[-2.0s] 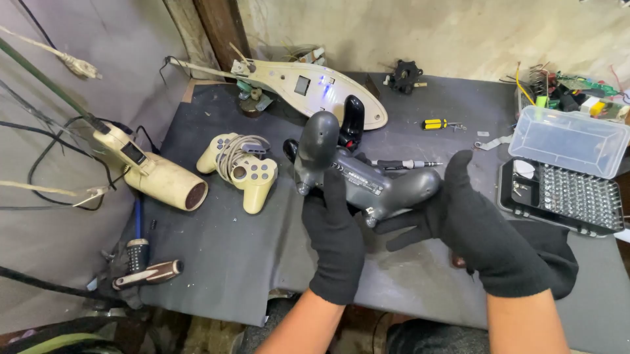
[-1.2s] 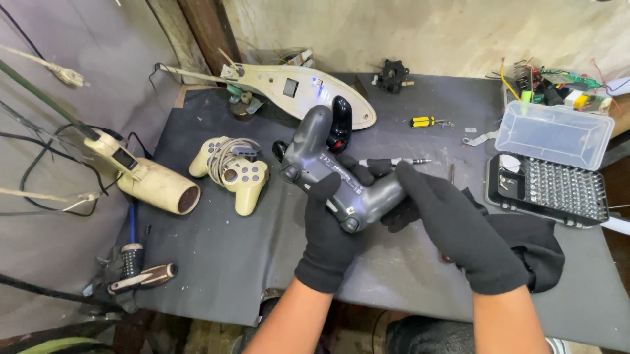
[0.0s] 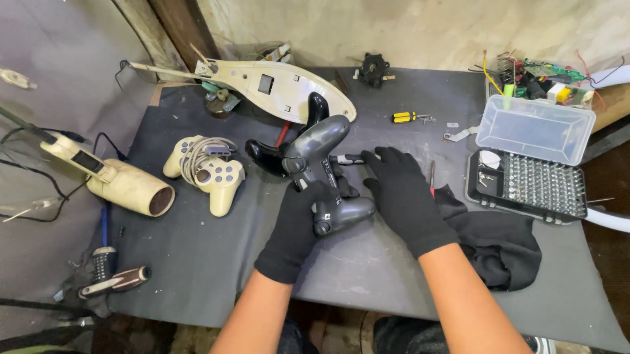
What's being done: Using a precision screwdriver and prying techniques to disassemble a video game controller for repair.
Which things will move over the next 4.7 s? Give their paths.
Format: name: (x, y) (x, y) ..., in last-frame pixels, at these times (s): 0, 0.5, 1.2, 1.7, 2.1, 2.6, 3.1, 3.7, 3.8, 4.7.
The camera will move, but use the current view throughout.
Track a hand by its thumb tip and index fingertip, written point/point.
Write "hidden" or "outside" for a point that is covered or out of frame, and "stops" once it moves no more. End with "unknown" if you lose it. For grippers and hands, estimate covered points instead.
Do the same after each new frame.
dark gray game controller: (325, 180) (316, 176) (293, 172) (288, 171) (285, 170) (293, 167) (284, 165) (294, 167) stops
white and gray precision screwdriver: (360, 159) (389, 146) (387, 192) (386, 194) (382, 201) (379, 203) (376, 197) (373, 205) (372, 207) (375, 211)
left hand: (346, 182)/(342, 178) (333, 177)/(330, 170) (292, 171)/(306, 168) (298, 174)/(303, 166) (295, 171)/(310, 176) (313, 173)/(310, 174) (305, 167)/(287, 153) (313, 173)/(304, 188) (311, 171)/(295, 163) (309, 174)/(306, 172)
right hand: (368, 177)/(362, 153) (390, 148)/(396, 150) (362, 199)/(360, 198) (361, 198)/(362, 212) (361, 208)/(356, 199) (439, 166)/(358, 181) (379, 178)/(395, 181) (387, 190)/(382, 171) (387, 200)/(377, 181) (382, 197)/(370, 188)

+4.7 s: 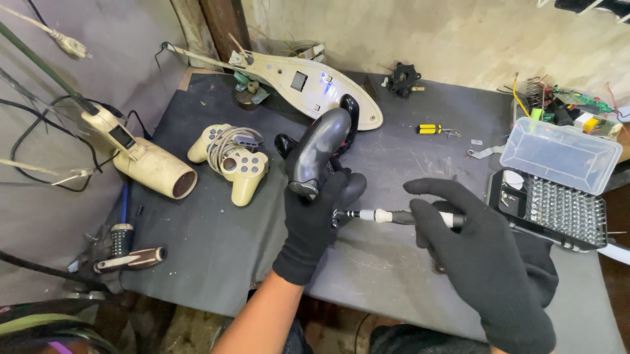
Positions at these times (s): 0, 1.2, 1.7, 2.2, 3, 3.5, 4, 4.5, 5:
white and gray precision screwdriver: (408, 217) (411, 229) (410, 229) (407, 229) (409, 232) (406, 227) stops
left hand: (340, 174)/(337, 172) (358, 174)/(354, 125) (352, 181)/(350, 170) (350, 178)/(349, 168) (351, 179)/(350, 171) (354, 175)/(340, 159) (351, 180)/(348, 170) (354, 180)/(352, 171) (350, 178)/(344, 173)
right hand: (416, 205)/(402, 194) (404, 235)/(406, 209) (400, 236)/(400, 204) (394, 236)/(400, 216) (402, 238)/(404, 201) (402, 222)/(398, 207) (407, 222)/(400, 207) (403, 228)/(400, 205) (403, 226)/(402, 204)

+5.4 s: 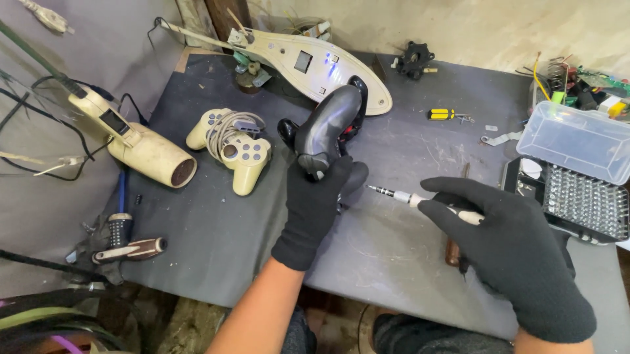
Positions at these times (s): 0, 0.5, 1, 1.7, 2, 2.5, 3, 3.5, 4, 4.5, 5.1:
dark gray game controller: (328, 148) (356, 186) (363, 191) (365, 193) (363, 191) (362, 189) (362, 183) (373, 185) (374, 184) (372, 183) (370, 177)
white and gray precision screwdriver: (431, 206) (431, 204) (429, 207) (428, 208) (428, 208) (444, 200) (480, 189) (437, 212) (442, 213) (444, 214) (433, 216)
left hand: (347, 159)/(340, 160) (363, 197)/(358, 203) (377, 190)/(377, 198) (376, 195)/(372, 204) (379, 188)/(370, 198) (376, 186)/(380, 190) (376, 193)/(381, 184) (385, 220)/(381, 209) (376, 211)/(377, 205) (376, 215)/(374, 206) (369, 203)/(369, 201)
right hand: (429, 206)/(426, 182) (430, 200)/(423, 190) (425, 205)/(419, 199) (423, 204)/(416, 200) (423, 206)/(415, 203) (441, 197)/(430, 197) (494, 185)/(482, 183) (431, 214)/(435, 207) (435, 218)/(439, 209) (438, 216)/(442, 206) (432, 209)/(424, 208)

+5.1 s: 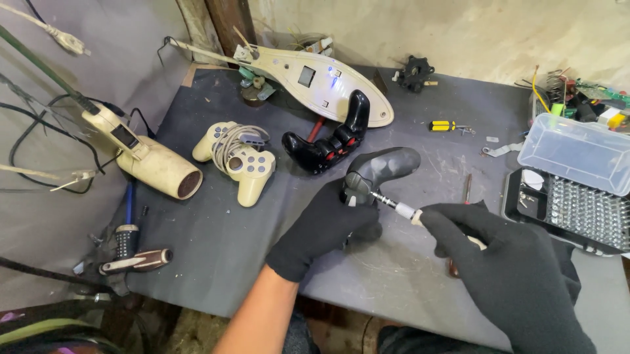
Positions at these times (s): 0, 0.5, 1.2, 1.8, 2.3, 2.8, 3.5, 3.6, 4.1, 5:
dark gray game controller: (370, 187) (365, 188) (358, 184) (356, 190) (353, 184) (349, 180) (353, 183) (351, 177) stops
white and gray precision screwdriver: (433, 225) (425, 227) (417, 222) (416, 219) (409, 219) (404, 220) (414, 219) (415, 214) (414, 209) (416, 207)
left hand: (370, 213)/(370, 210) (368, 209)/(365, 209) (363, 204)/(367, 194) (359, 206)/(374, 193) (353, 205)/(364, 192) (351, 203)/(355, 198) (356, 209)/(385, 174) (357, 208)/(386, 155) (354, 205)/(355, 199) (350, 206)/(350, 203)
right hand: (432, 219)/(424, 217) (415, 226)/(420, 208) (409, 224)/(413, 208) (404, 218)/(409, 212) (402, 213)/(408, 204) (387, 226)/(402, 205) (414, 218)/(408, 206) (402, 215)/(407, 199) (398, 215)/(408, 198) (400, 214)/(413, 175)

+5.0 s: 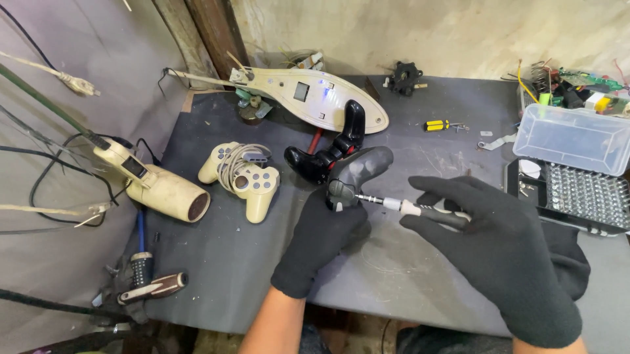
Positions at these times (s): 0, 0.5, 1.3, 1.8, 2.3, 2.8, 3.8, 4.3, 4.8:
dark gray game controller: (351, 186) (348, 184) (346, 184) (346, 183) (347, 183) (345, 182) (332, 178) stops
white and gray precision screwdriver: (419, 210) (418, 211) (411, 212) (412, 211) (411, 209) (416, 203) (436, 216) (432, 212) (431, 213)
left hand: (356, 215)/(355, 213) (352, 213)/(355, 207) (353, 212)/(372, 163) (351, 210)/(350, 206) (351, 213)/(354, 204) (350, 211)/(352, 202) (346, 203)/(344, 191) (348, 207)/(345, 194) (350, 207)/(345, 195)
right hand: (404, 219)/(412, 181) (405, 223)/(409, 192) (408, 212)/(400, 198) (404, 216)/(401, 196) (400, 218)/(400, 190) (407, 213)/(404, 191) (409, 207)/(404, 212) (400, 206)/(392, 203) (396, 204)/(392, 201)

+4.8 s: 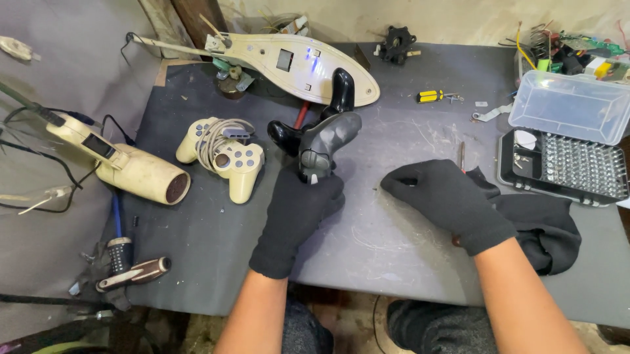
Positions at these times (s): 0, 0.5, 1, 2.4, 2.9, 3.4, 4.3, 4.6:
dark gray game controller: (324, 155) (327, 156) (336, 175) (330, 177) (309, 167) (303, 164) (342, 164) (358, 169)
white and gray precision screwdriver: (423, 188) (427, 190) (450, 168) (436, 158) (414, 161) (391, 182) (388, 166) (400, 159)
left hand: (339, 183)/(334, 170) (342, 186)/(336, 171) (346, 180)/(360, 147) (338, 203)/(348, 186) (315, 186)/(327, 169) (318, 181)/(312, 213) (347, 154)/(353, 140) (335, 150)/(375, 154)
right hand: (387, 179)/(383, 176) (385, 186)/(383, 181) (423, 149)/(413, 172) (453, 152)/(433, 182) (419, 162)/(411, 149) (392, 190)/(394, 173) (359, 201)/(377, 185) (363, 193)/(362, 162)

